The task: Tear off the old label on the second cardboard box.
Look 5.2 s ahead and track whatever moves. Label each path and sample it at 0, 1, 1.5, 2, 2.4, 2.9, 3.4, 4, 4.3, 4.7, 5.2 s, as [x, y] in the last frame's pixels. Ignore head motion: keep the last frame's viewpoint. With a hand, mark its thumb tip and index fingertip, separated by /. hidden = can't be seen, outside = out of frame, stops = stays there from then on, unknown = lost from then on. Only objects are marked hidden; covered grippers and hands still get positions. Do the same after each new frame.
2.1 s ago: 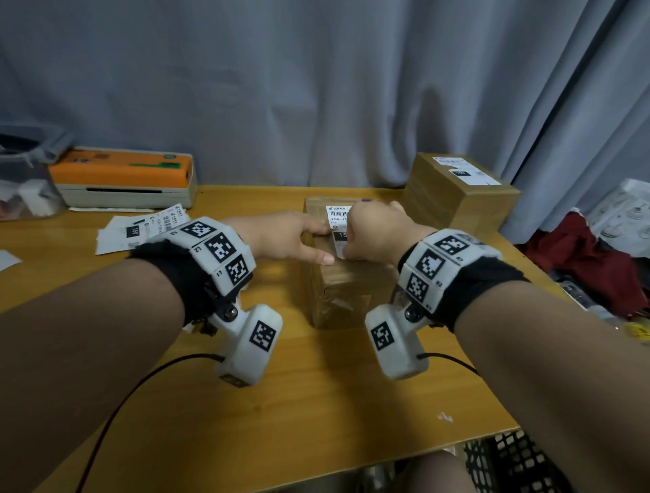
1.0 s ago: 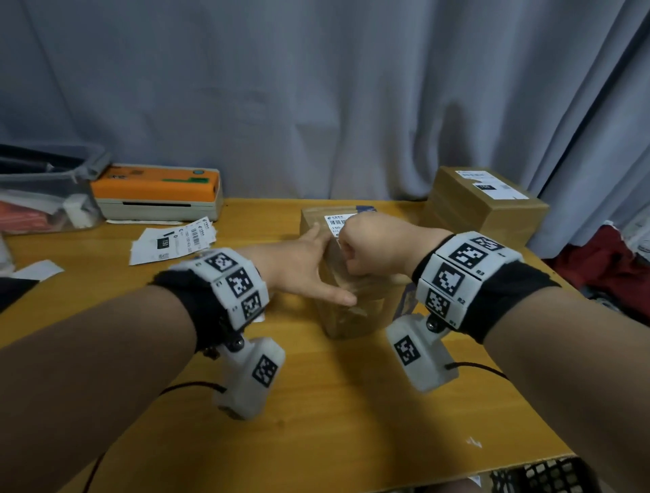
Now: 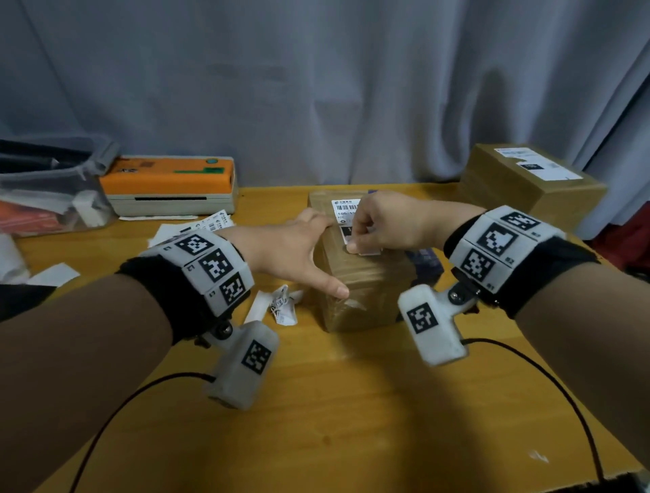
cardboard box with blue tape: [366, 270] [372, 266] [398, 273] [398, 277] [397, 282] [399, 289] [401, 288] [402, 295] [401, 294] stops
old white shipping label: [350, 224] [360, 216] [380, 222] [380, 231] [371, 243] [376, 249] [377, 252] [375, 255] [386, 258] [381, 256] [392, 258]
left hand: [350, 297]/[340, 219] [343, 298]/[332, 219] [377, 258]/[371, 236] [363, 246]/[356, 233] [357, 257]/[362, 254] [364, 274]/[357, 244] [363, 280]/[353, 241] [369, 283]/[356, 243] stops
right hand: [342, 248]/[363, 251] [371, 207]/[384, 212] [384, 216]/[389, 215] [388, 248]/[386, 231] [356, 255]/[386, 247] [367, 258]/[373, 250] [379, 250]/[372, 247] [370, 269]/[375, 256] [368, 272]/[376, 250] [377, 266]/[393, 256] [364, 273]/[390, 257]

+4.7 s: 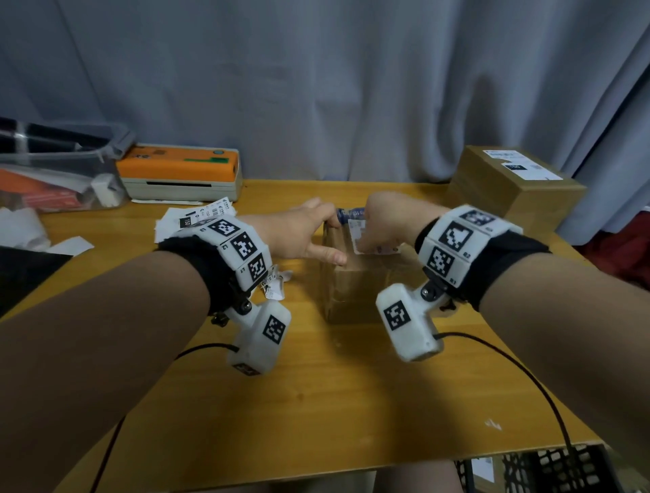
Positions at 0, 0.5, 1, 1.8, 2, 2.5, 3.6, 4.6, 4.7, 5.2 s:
old white shipping label: [363, 239] [371, 240] [377, 235] [376, 235] [374, 235] [378, 237] [377, 238] [379, 240] [379, 241] [383, 236]
left hand: [347, 262]/[341, 227] [347, 260]/[342, 226] [348, 237]/[341, 207] [348, 241]/[335, 206] [347, 244]/[337, 209] [350, 245]/[340, 207] [351, 238]/[343, 208] [359, 247]/[344, 205] [364, 253]/[349, 209] [361, 252]/[349, 211]
right hand: [358, 247]/[373, 239] [345, 252]/[370, 239] [365, 216]/[344, 204] [356, 220]/[348, 214] [353, 217]/[349, 217] [352, 219]/[348, 215] [350, 222]/[344, 223] [347, 233]/[384, 227] [351, 238]/[382, 229] [360, 234]/[382, 230]

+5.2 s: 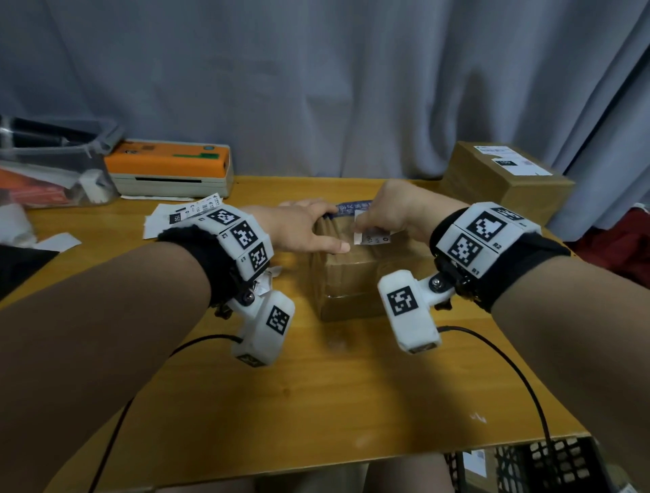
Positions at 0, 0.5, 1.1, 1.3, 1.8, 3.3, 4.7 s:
cardboard box with blue tape: [373, 264] [379, 264] [383, 264] [384, 266] [388, 262] [358, 239] [361, 240]
old white shipping label: [371, 231] [384, 225] [386, 226] [392, 226] [394, 218] [382, 206] [407, 208]
left hand: [349, 247]/[338, 206] [348, 249]/[339, 208] [348, 247]/[336, 208] [348, 248]/[336, 208] [368, 246]/[345, 205] [349, 215]/[341, 196] [355, 218]/[347, 198]
right hand: [348, 229]/[369, 225] [374, 214]/[393, 206] [388, 219]/[402, 233] [399, 219]/[413, 234] [391, 194]/[400, 200] [398, 196]/[390, 191] [447, 189]/[445, 184]

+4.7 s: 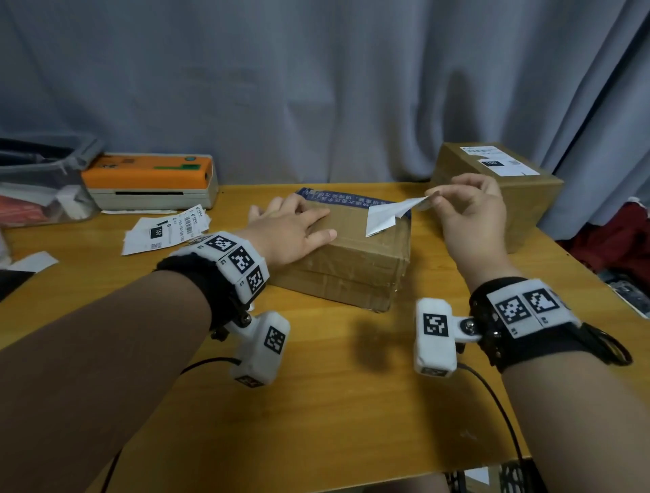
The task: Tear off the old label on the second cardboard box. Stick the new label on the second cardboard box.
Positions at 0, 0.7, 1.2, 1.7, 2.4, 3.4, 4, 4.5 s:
cardboard box with blue tape: [341, 250] [343, 250] [320, 257] stops
old white shipping label: [389, 215] [482, 202] [355, 204] [234, 276] stops
new white shipping label: [174, 227] [174, 227] [174, 227] [174, 227] [180, 221] [190, 157] [294, 163] [323, 170]
left hand: [335, 227]/[328, 206] [336, 227]/[329, 207] [310, 165]/[321, 195] [219, 266]/[210, 276] [183, 232]/[178, 228] [171, 133]/[176, 131] [246, 155]/[253, 165] [296, 185]/[300, 193]
right hand: [429, 194]/[426, 190] [523, 202]/[516, 200] [355, 194]/[367, 182] [226, 269]/[234, 250] [230, 239]/[230, 246] [171, 194]/[180, 136] [334, 138]/[329, 160] [316, 175]/[319, 163]

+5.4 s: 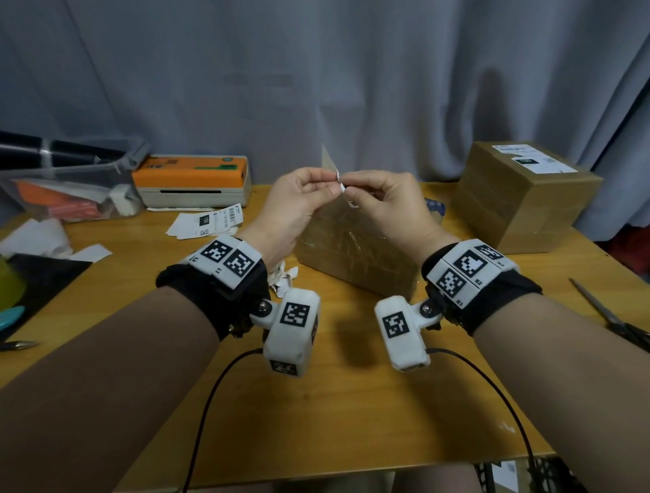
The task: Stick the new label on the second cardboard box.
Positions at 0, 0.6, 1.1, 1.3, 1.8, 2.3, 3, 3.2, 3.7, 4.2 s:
new white shipping label: [335, 178] [336, 182] [347, 196] [348, 199] [347, 202] [346, 202] [342, 199] [339, 192] [335, 196] [335, 200]
left hand: [341, 189]/[339, 177] [340, 186]/[328, 179] [342, 184]/[327, 175] [345, 183]/[326, 176] [343, 181]/[323, 174] [345, 183]/[323, 174] [332, 189]/[327, 177] [336, 173]/[339, 185] [343, 193]/[343, 195] [338, 185]/[340, 202]
right hand: [346, 190]/[340, 175] [349, 182]/[345, 171] [350, 186]/[343, 172] [350, 185]/[342, 171] [349, 182]/[341, 176] [354, 174]/[341, 181] [351, 177]/[346, 182] [346, 176]/[338, 183] [339, 185]/[334, 191] [340, 185]/[333, 195]

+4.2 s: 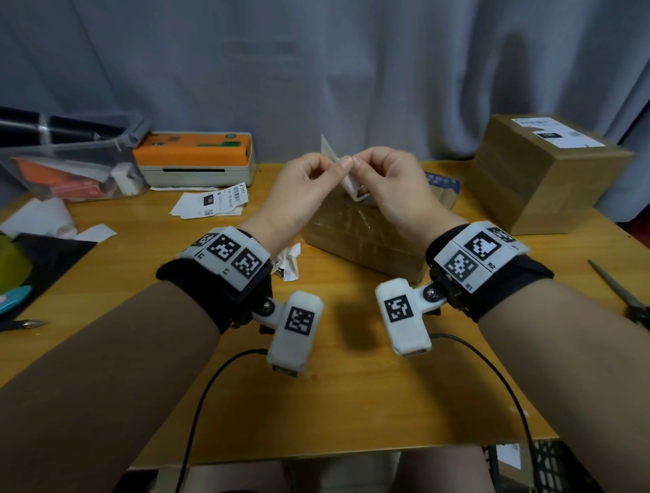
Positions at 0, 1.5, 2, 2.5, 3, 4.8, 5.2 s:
new white shipping label: [345, 175] [359, 180] [360, 178] [352, 165] [352, 157] stops
white label backing paper: hidden hidden hidden hidden [330, 150] hidden [270, 178]
left hand: [348, 159]/[349, 178] [350, 152]/[349, 166] [354, 136]/[354, 160] [344, 143]/[340, 159] [349, 153]/[349, 152] unknown
right hand: [350, 160]/[342, 170] [355, 158]/[349, 165] [353, 145]/[350, 158] [360, 140]/[350, 154] [367, 135]/[353, 145] [387, 135]/[388, 146] [396, 129]/[389, 143]

